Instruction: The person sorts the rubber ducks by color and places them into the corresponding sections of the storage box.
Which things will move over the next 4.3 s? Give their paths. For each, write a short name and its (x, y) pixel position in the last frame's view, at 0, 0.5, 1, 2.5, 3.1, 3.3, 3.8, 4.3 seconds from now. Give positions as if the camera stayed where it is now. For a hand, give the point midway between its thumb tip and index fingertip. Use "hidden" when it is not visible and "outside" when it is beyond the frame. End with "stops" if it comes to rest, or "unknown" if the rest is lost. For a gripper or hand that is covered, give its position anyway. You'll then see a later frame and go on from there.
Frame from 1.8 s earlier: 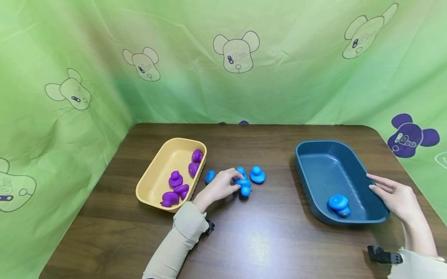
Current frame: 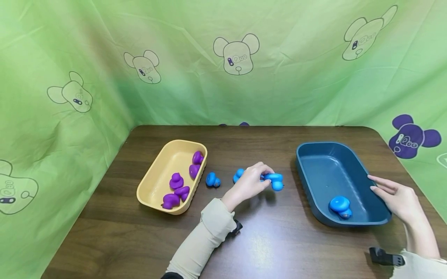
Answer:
blue rubber duck: (275, 181) (287, 180) (299, 180) (322, 184) (325, 209) stops
left hand: (283, 177) (295, 176) (306, 177) (330, 180) (332, 183) (330, 184) (321, 182) (307, 177)

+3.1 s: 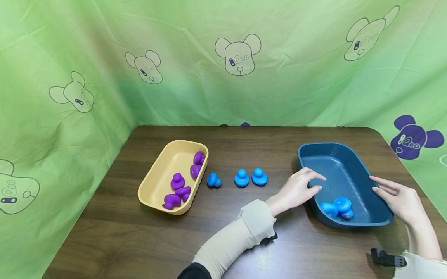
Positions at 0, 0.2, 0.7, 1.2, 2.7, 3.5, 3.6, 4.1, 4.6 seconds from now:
left hand: (334, 183) (332, 184) (323, 182) (308, 177) (275, 168) (273, 170) stops

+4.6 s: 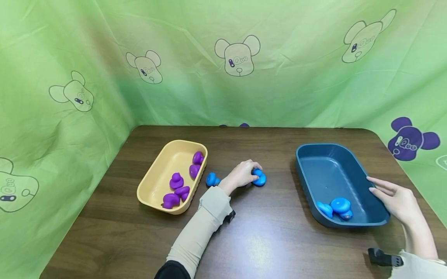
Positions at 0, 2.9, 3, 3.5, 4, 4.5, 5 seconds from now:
blue rubber duck: (259, 177) (289, 167) (292, 168) (305, 172) (318, 178) (325, 185) (327, 188)
left hand: (272, 173) (303, 163) (305, 164) (319, 168) (333, 175) (340, 182) (343, 185)

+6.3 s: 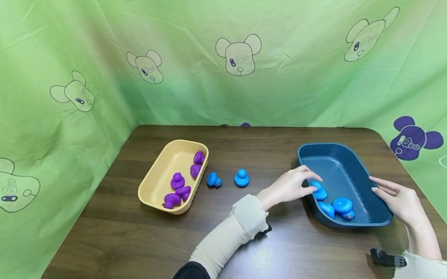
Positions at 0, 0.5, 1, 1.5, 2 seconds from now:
left hand: (331, 186) (318, 183) (300, 177) (281, 173) (267, 172)

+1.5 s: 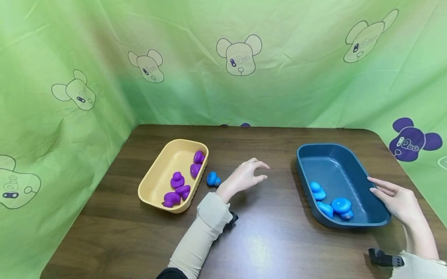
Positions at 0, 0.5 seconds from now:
left hand: (280, 172) (267, 171)

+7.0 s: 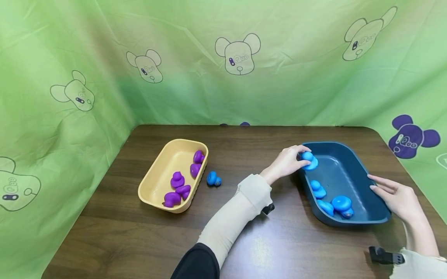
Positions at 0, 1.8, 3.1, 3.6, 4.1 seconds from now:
blue rubber duck: (309, 161) (309, 158) (333, 161) stops
left hand: (322, 156) (322, 159) (280, 161) (263, 165) (248, 170)

